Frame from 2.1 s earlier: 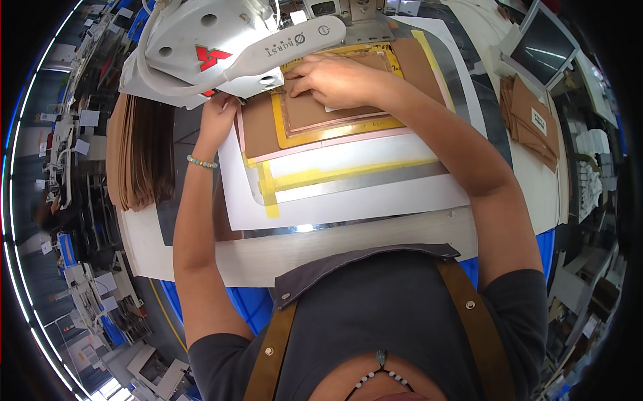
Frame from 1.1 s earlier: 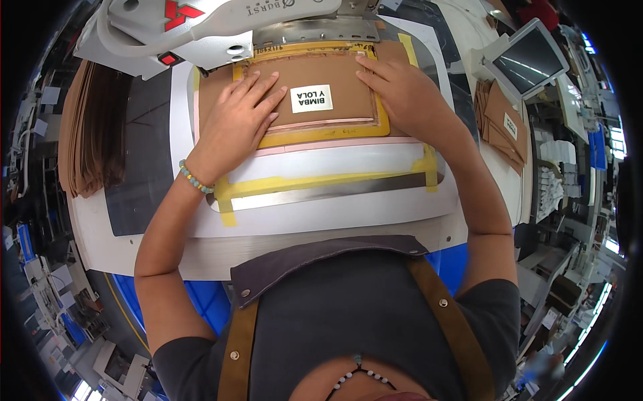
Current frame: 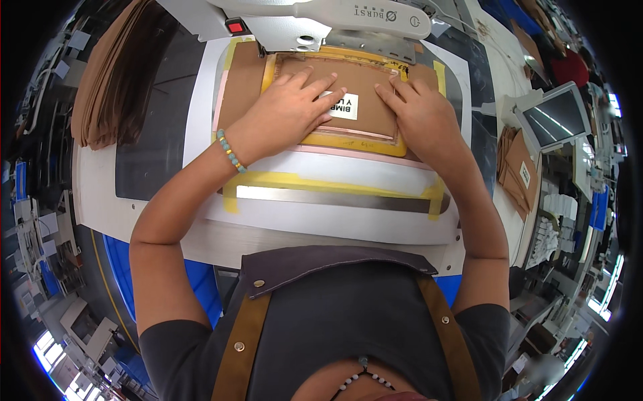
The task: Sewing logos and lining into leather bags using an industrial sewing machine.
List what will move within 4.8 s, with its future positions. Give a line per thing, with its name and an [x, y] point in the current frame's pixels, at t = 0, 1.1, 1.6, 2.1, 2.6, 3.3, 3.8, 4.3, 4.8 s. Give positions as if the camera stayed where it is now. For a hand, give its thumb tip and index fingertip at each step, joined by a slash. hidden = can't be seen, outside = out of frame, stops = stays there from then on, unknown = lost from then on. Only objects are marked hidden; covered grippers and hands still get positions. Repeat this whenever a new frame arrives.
large brown fabric panel: [330, 104] [266, 98] [243, 99] [245, 93] [242, 87] [243, 62] [252, 45] [260, 51] [264, 54]
brown pocket piece with white logo label: [337, 100] [270, 93] [246, 96] [245, 91] [242, 86] [242, 58] [252, 48] [251, 51] [256, 52]
left hand: [325, 117]/[337, 90] [302, 105]/[309, 79] [282, 98]/[292, 76] [265, 142]/[284, 121] [268, 137]/[285, 113] [272, 93]/[289, 82] [274, 74]/[288, 60] [188, 57]/[188, 45] [181, 66]/[177, 49]
right hand: [399, 110]/[385, 86] [339, 95]/[321, 76] [361, 116]/[339, 97] [317, 138]/[292, 126] [314, 141]/[290, 129] [324, 120]/[300, 105] [354, 108]/[340, 94] [346, 118]/[328, 107] [358, 122]/[346, 110]

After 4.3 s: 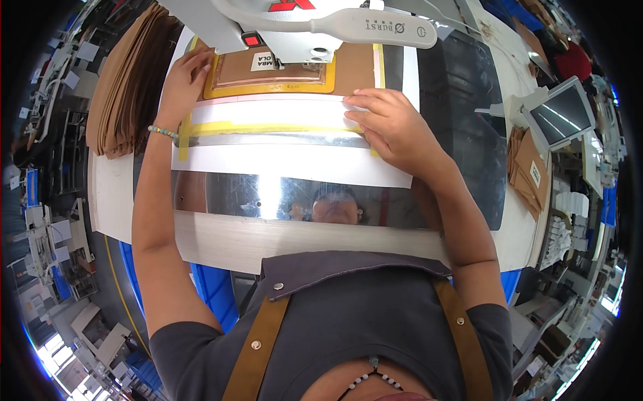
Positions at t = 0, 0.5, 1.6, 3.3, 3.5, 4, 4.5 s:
large brown fabric panel: [281, 62] [282, 65] [260, 72] hidden hidden hidden hidden
left hand: [207, 67]/[206, 56] [200, 77]/[194, 60] [187, 77]/[183, 65] [331, 129]/[330, 108] [345, 134]/[337, 119] [336, 132]/[327, 115] [330, 123]/[324, 111]
right hand: [368, 127]/[352, 117] [381, 131]/[370, 120] [371, 124]/[370, 115] [372, 131]/[365, 123] [374, 136]/[365, 127] [435, 156]/[450, 126] [388, 129]/[391, 108]

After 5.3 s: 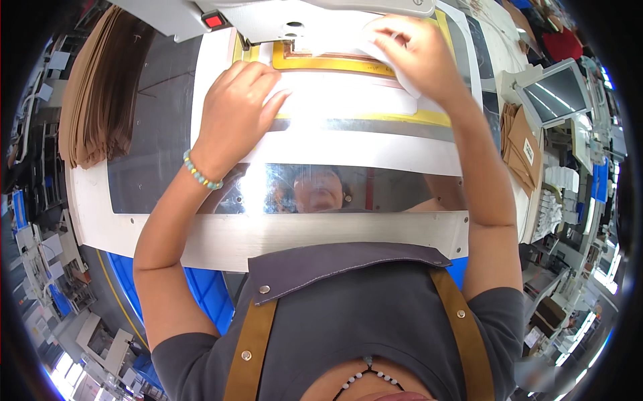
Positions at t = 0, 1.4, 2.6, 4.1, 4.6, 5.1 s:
white backing sheet: [372, 50] [353, 40] [345, 35] [354, 41] stops
large brown fabric panel: hidden hidden hidden [96, 50] [84, 52] [157, 101]
left hand: [283, 96]/[278, 79] [290, 100]/[276, 62] [289, 97]/[274, 64] [85, 72]/[87, 66] [74, 73]/[74, 68] [174, 138]/[175, 127]
right hand: [370, 43]/[367, 39] [401, 50]/[399, 48] [405, 35]/[409, 40] [412, 53]/[403, 53] [409, 56]/[399, 55] [332, 102]/[316, 98]

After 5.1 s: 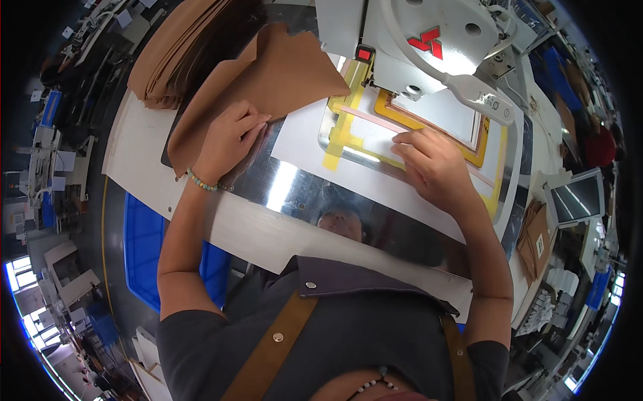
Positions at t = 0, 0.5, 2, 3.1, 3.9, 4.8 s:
large brown fabric panel: [256, 85] [272, 86] [429, 105] stops
left hand: [259, 125]/[265, 117] [224, 140]/[211, 106] [337, 115]/[356, 104] [332, 119]/[347, 97] [333, 126]/[345, 103] [324, 117]/[337, 96]
right hand: [409, 158]/[400, 150] [347, 129]/[345, 123] [487, 189]/[490, 177] [477, 192]/[491, 173] [480, 194]/[487, 176] [546, 238]/[549, 237]

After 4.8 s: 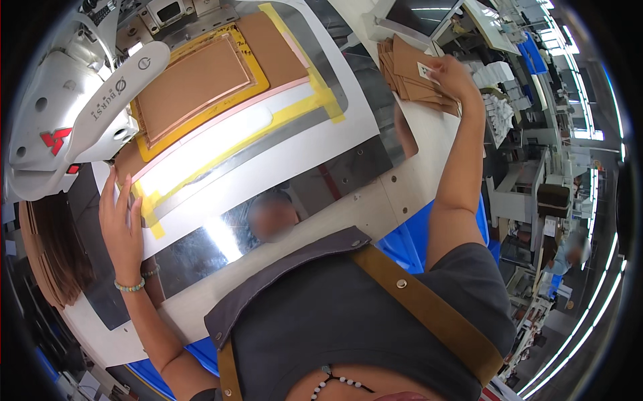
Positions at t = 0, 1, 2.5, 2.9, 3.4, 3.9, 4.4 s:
large brown fabric panel: [199, 88] [199, 88] [199, 88] [199, 88] [198, 89] [202, 91] [203, 112]
brown pocket piece with white logo label: [420, 70] [193, 87] [193, 89] [191, 90] [193, 84] [197, 87] [198, 109]
left hand: [135, 198]/[127, 174] [143, 145]/[146, 121] [143, 124]/[142, 111] [136, 135]/[135, 119] [134, 136]/[132, 115] [131, 140]/[128, 119] [114, 151]/[115, 139]
right hand: [431, 62]/[433, 58] [187, 84]/[181, 86] [185, 113]/[163, 124] [189, 118]/[158, 132] [180, 112]/[157, 127] [174, 113]/[157, 124] [180, 116]/[160, 126]

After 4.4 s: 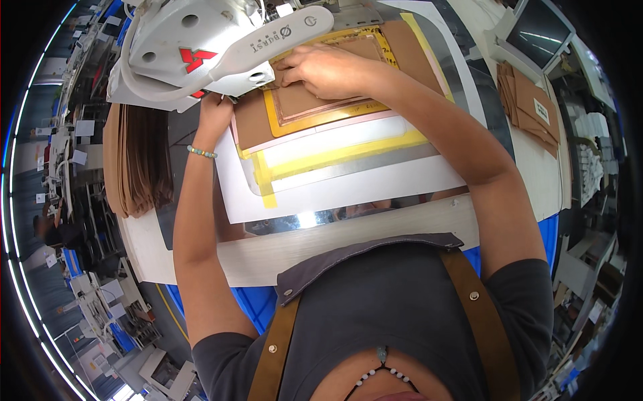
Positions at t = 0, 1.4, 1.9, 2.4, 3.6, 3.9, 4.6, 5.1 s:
large brown fabric panel: [330, 82] [335, 109] [330, 109] [326, 109] [336, 109] [341, 107] [341, 105] [329, 97]
brown pocket piece with white logo label: [328, 78] [338, 103] [337, 103] [331, 104] [326, 106] [328, 104] [330, 102] [318, 94]
left hand: [230, 94]/[232, 85] [302, 128]/[305, 101] [308, 124]/[307, 96] [322, 120]/[319, 96] [362, 99]/[365, 76] [341, 117]/[347, 98] [358, 136]/[367, 122] [348, 119]/[362, 108]
right hand: [308, 79]/[286, 83] [400, 87]/[380, 72] [389, 85]/[373, 73] [386, 86]/[364, 73] [418, 96]/[404, 88] [426, 108]/[408, 99] [404, 125]/[382, 119] [435, 87]/[416, 75]

